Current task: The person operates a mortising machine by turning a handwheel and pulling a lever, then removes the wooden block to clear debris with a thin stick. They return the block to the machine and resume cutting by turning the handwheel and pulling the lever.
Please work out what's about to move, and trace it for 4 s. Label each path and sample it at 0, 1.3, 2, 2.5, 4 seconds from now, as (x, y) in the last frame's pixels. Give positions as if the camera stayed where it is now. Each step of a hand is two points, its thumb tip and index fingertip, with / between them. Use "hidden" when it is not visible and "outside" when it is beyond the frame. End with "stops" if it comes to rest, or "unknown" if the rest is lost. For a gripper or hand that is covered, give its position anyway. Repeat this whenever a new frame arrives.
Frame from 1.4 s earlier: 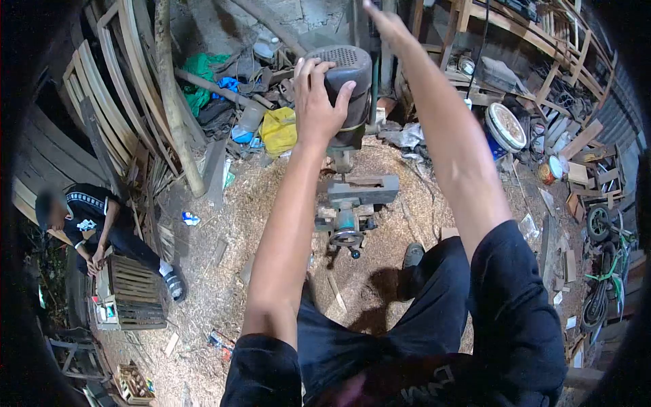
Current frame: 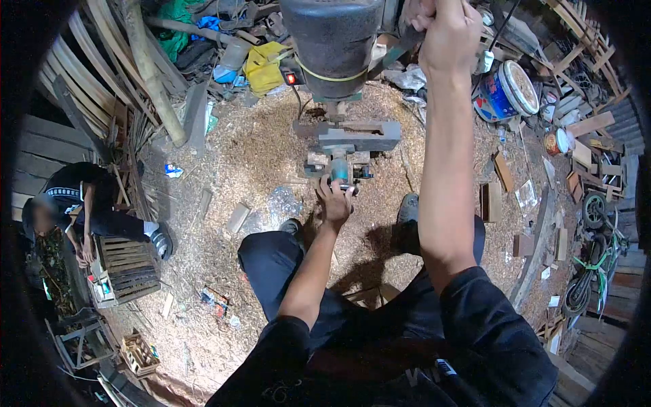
teal machine lever with black grip: (400, 48) (386, 93) (389, 113) (385, 133) (377, 142)
left hand: (352, 189)/(339, 179) (348, 190)/(340, 184) (349, 190)/(346, 184) (348, 191)/(343, 182) (338, 185)/(337, 179)
right hand: outside/(426, 8) (389, 110)/(409, 101) (394, 153)/(412, 159) (389, 187)/(402, 183) (378, 197)/(388, 179)

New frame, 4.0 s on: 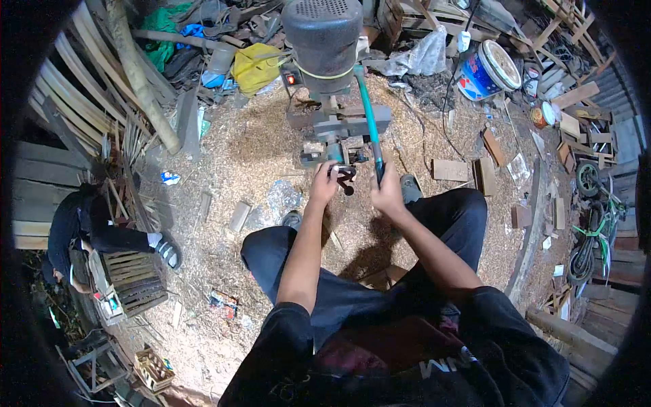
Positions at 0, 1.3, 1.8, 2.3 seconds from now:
teal machine lever with black grip: (369, 122) (365, 23) stops
left hand: (337, 167)/(335, 162) (326, 179)/(322, 166) (329, 180)/(323, 167) (336, 178)/(331, 165)
right hand: (376, 172)/(384, 154) (348, 190)/(351, 189) (356, 188)/(361, 188) (355, 192)/(360, 185)

